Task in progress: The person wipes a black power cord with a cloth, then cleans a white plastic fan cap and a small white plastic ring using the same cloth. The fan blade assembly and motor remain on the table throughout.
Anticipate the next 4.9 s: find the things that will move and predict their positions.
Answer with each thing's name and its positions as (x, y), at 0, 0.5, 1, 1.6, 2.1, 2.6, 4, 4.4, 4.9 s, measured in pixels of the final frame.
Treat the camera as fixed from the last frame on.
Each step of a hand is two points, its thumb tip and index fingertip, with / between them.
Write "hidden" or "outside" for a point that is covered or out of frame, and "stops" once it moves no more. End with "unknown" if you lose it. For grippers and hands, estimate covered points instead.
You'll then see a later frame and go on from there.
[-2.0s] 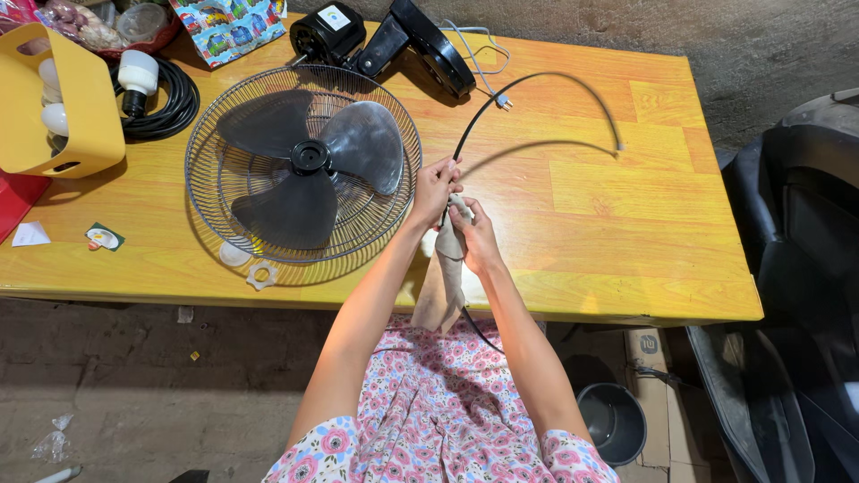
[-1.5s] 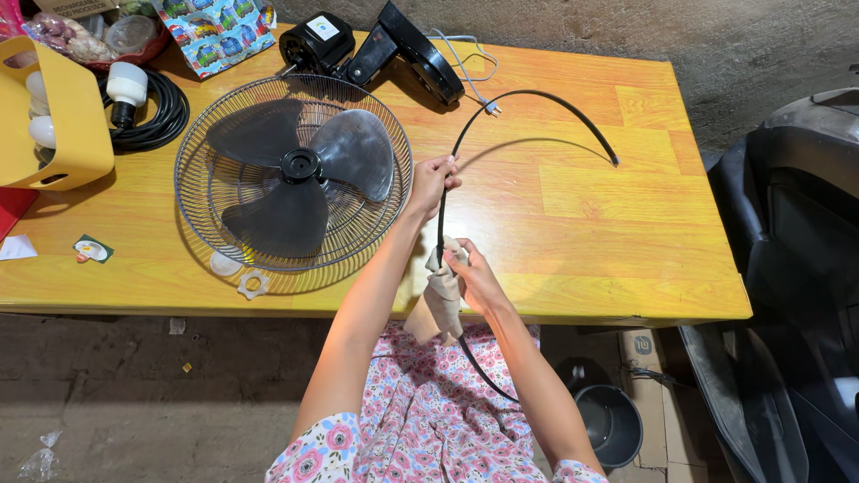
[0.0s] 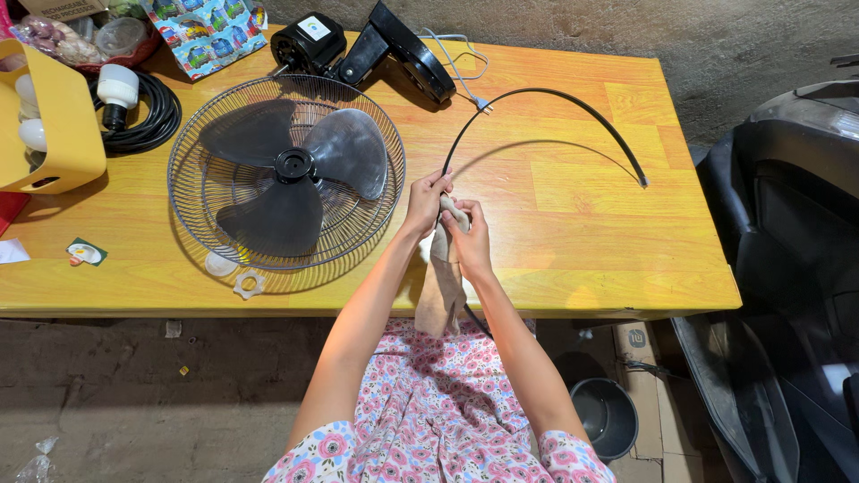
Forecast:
curved black plastic strip: (460, 131) (449, 123) (458, 127) (459, 104) (462, 90) (469, 96) (471, 77) (475, 70) (474, 68)
beige cloth: (442, 268) (427, 289) (431, 277) (435, 284) stops
left hand: (446, 177)/(453, 170) (436, 165)/(444, 165) (442, 176)/(450, 169) (440, 183)/(449, 183) (445, 166)/(451, 166) (444, 184)/(438, 177) (444, 204)/(451, 203) (442, 189)/(445, 189) (439, 208)/(443, 205)
right hand: (445, 212)/(453, 207) (429, 273)/(432, 245) (429, 239)/(443, 220) (445, 246)/(458, 228) (442, 249)/(450, 227) (445, 254)/(455, 236) (447, 230)/(464, 214) (449, 249)/(458, 232) (453, 250)/(455, 231)

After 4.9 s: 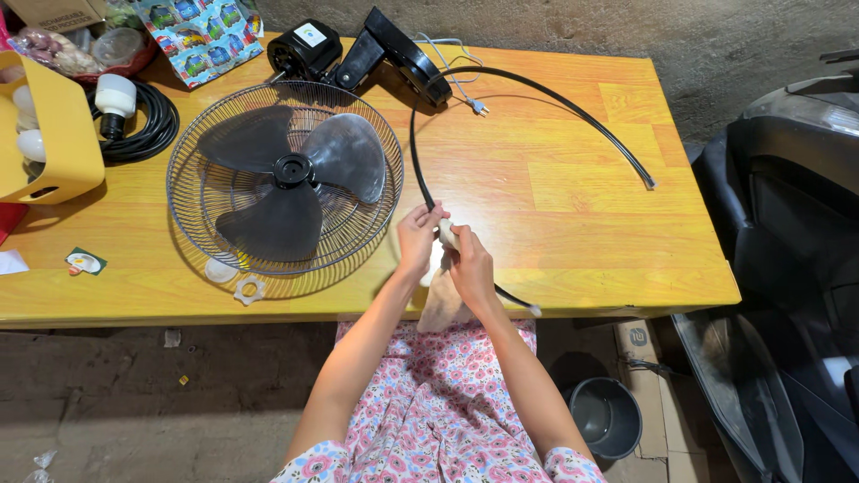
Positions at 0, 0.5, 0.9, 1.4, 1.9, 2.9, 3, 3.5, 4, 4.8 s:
curved black plastic strip: (470, 68) (462, 64) (467, 69) (458, 72) (459, 58) (458, 74) (458, 78) (446, 63) (457, 65) (473, 59)
left hand: (438, 208)/(442, 205) (425, 176)/(432, 184) (436, 218)/(434, 201) (432, 212)/(446, 209) (435, 195)/(449, 195) (422, 200)/(426, 192) (423, 205)/(429, 198) (429, 218)/(438, 208) (439, 219)/(448, 211) (438, 216)/(448, 209)
right hand: (453, 249)/(455, 230) (457, 257)/(464, 242) (461, 247)/(472, 224) (442, 232)/(441, 218) (452, 247)/(456, 237) (450, 243)/(441, 237) (455, 240)/(447, 235) (445, 228)/(436, 222) (454, 222)/(449, 214) (453, 221)/(446, 217)

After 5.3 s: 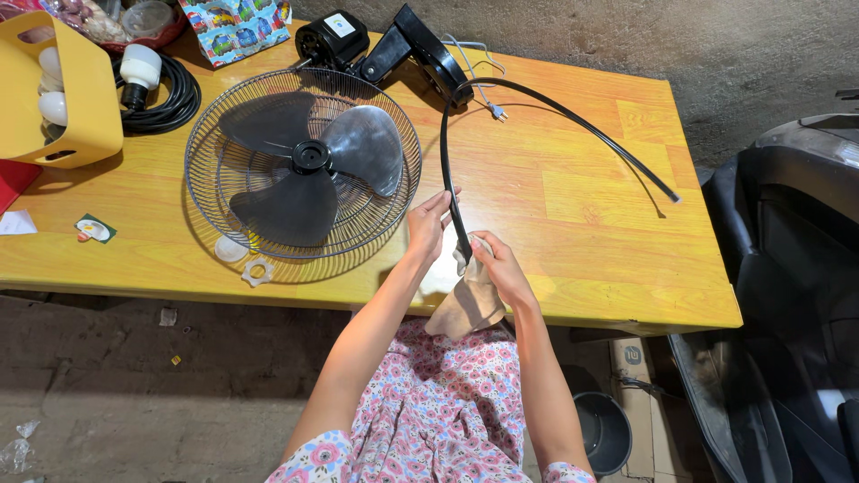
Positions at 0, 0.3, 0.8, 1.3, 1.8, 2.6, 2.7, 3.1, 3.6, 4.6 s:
curved black plastic strip: (491, 81) (490, 74) (491, 75) (488, 58) (501, 64) (504, 68) (502, 72) (509, 70) (498, 66) (517, 58)
beige cloth: (468, 295) (458, 281) (467, 291) (462, 280) (467, 290) (458, 283) (458, 287) (475, 279) (484, 285) (512, 283)
left hand: (447, 194)/(454, 189) (445, 198)/(452, 193) (436, 178)/(452, 179) (462, 192)/(475, 197) (454, 177)/(467, 182) (467, 206)/(466, 202) (467, 207)/(467, 202) (474, 206)/(473, 201) (452, 181)/(453, 174) (494, 199)/(476, 178)
right hand: (472, 241)/(463, 240) (446, 248)/(455, 226) (462, 253)/(466, 241) (466, 230)/(471, 216) (472, 241)/(483, 232) (474, 245)/(487, 217) (472, 236)/(486, 223) (521, 231)/(522, 228) (507, 243)/(515, 228) (517, 227)/(532, 214)

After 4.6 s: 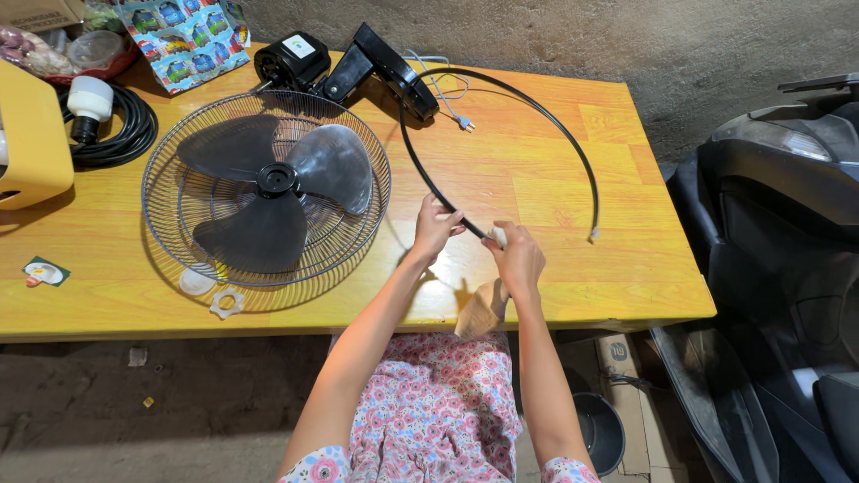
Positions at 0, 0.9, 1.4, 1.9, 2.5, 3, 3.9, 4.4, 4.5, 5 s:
curved black plastic strip: (470, 74) (487, 74) (458, 75) (522, 89) (545, 98) stops
beige cloth: (486, 295) (516, 246) (522, 253) stops
wire fan guard with black blades: (275, 180) (275, 180) (275, 180) (275, 180) (275, 180) (275, 180) (286, 197) (368, 163) (398, 158) (514, 161)
left hand: (460, 213)/(442, 192) (417, 212)/(401, 194) (382, 208)/(370, 196) (466, 229)/(446, 207) (461, 233)/(446, 218) (405, 226)/(397, 207) (235, 277)/(197, 296) (308, 254)/(274, 244) (337, 243)/(303, 229) (451, 197)/(428, 178)
right hand: (485, 240)/(497, 225) (482, 246)/(491, 235) (470, 246)/(466, 241) (482, 260)/(481, 256) (462, 250)/(462, 236) (407, 237)/(421, 214) (377, 248)/(377, 233) (454, 239)/(454, 226) (478, 235)/(478, 223) (560, 236)/(586, 226)

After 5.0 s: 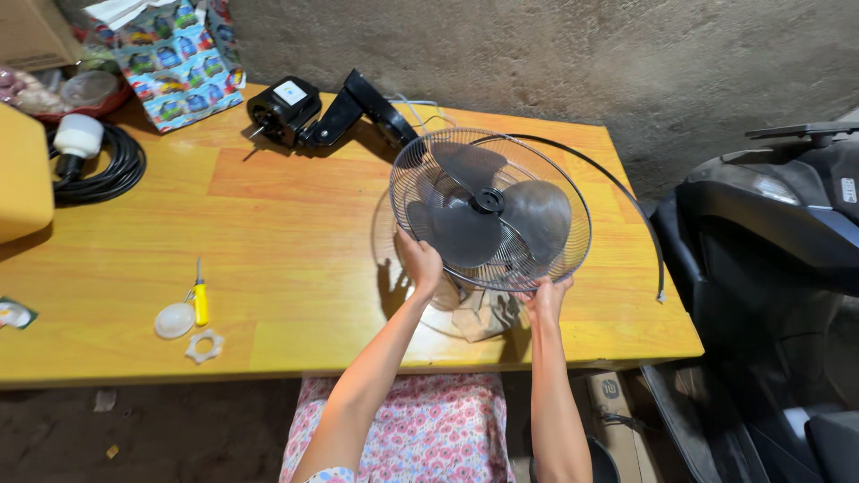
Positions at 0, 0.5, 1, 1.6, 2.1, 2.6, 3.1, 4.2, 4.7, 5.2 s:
beige cloth: (489, 306) (489, 306) (489, 306) (459, 310) (409, 317) (401, 313) stops
wire fan guard with black blades: (487, 201) (506, 197) (504, 191) (492, 196) stops
round white plastic cap: (174, 319) (174, 319) (174, 319) (174, 319) (174, 319) (159, 319) (174, 324) (278, 294) stops
small white notched plastic ring: (204, 346) (204, 346) (204, 346) (204, 346) (204, 346) (210, 341) (217, 335) (294, 279) (294, 279) hidden
yellow-handled screwdriver: (200, 295) (200, 295) (200, 295) (200, 295) (200, 295) (200, 295) (200, 295) (203, 290) (234, 279) (247, 272)
left hand: (421, 240)/(398, 221) (442, 223)/(417, 205) (456, 238)/(425, 218) (427, 273)/(430, 260) (314, 304)/(314, 290) (174, 334)/(157, 319) (171, 330)/(157, 318) (170, 306)/(168, 290) (192, 303)/(193, 293) (215, 300)/(214, 287)
right hand: (537, 278)/(564, 265) (548, 264)/(573, 258) (491, 277)/(539, 266) (493, 284)/(482, 282) (339, 309)/(342, 290) (219, 343)/(204, 329) (219, 345)/(215, 331) (180, 309)/(184, 287) (222, 299)/(221, 281) (265, 281)/(268, 267)

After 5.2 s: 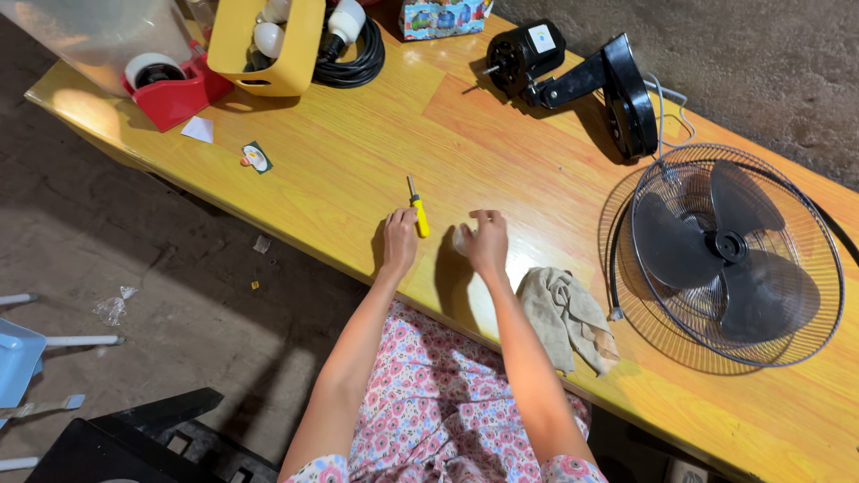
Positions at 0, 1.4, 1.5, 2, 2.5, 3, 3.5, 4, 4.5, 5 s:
beige cloth: (565, 318) (565, 318) (565, 318) (574, 328) (549, 317) (550, 307) (579, 334) (567, 315) (586, 345) (586, 311)
round white plastic cap: (462, 240) (469, 245) (469, 245) (469, 249) (471, 256) (507, 279) hidden hidden hidden (559, 277)
left hand: (411, 221)/(415, 210) (476, 207)/(477, 203) (478, 221)/(478, 217) (479, 260)/(463, 232) (475, 267)/(465, 241) (493, 259)/(510, 256) (525, 269)/(544, 260) (555, 288)/(566, 275) (541, 270)/(569, 267) (545, 254)/(573, 258)
right hand: (464, 227)/(472, 215) (501, 234)/(505, 226) (498, 236)/(503, 229) (534, 265)/(545, 266) (553, 287)/(558, 289) (558, 300)/(572, 285) (538, 306)/(538, 286) (592, 283)/(602, 279) (558, 292)/(565, 283) (610, 289)/(615, 274)

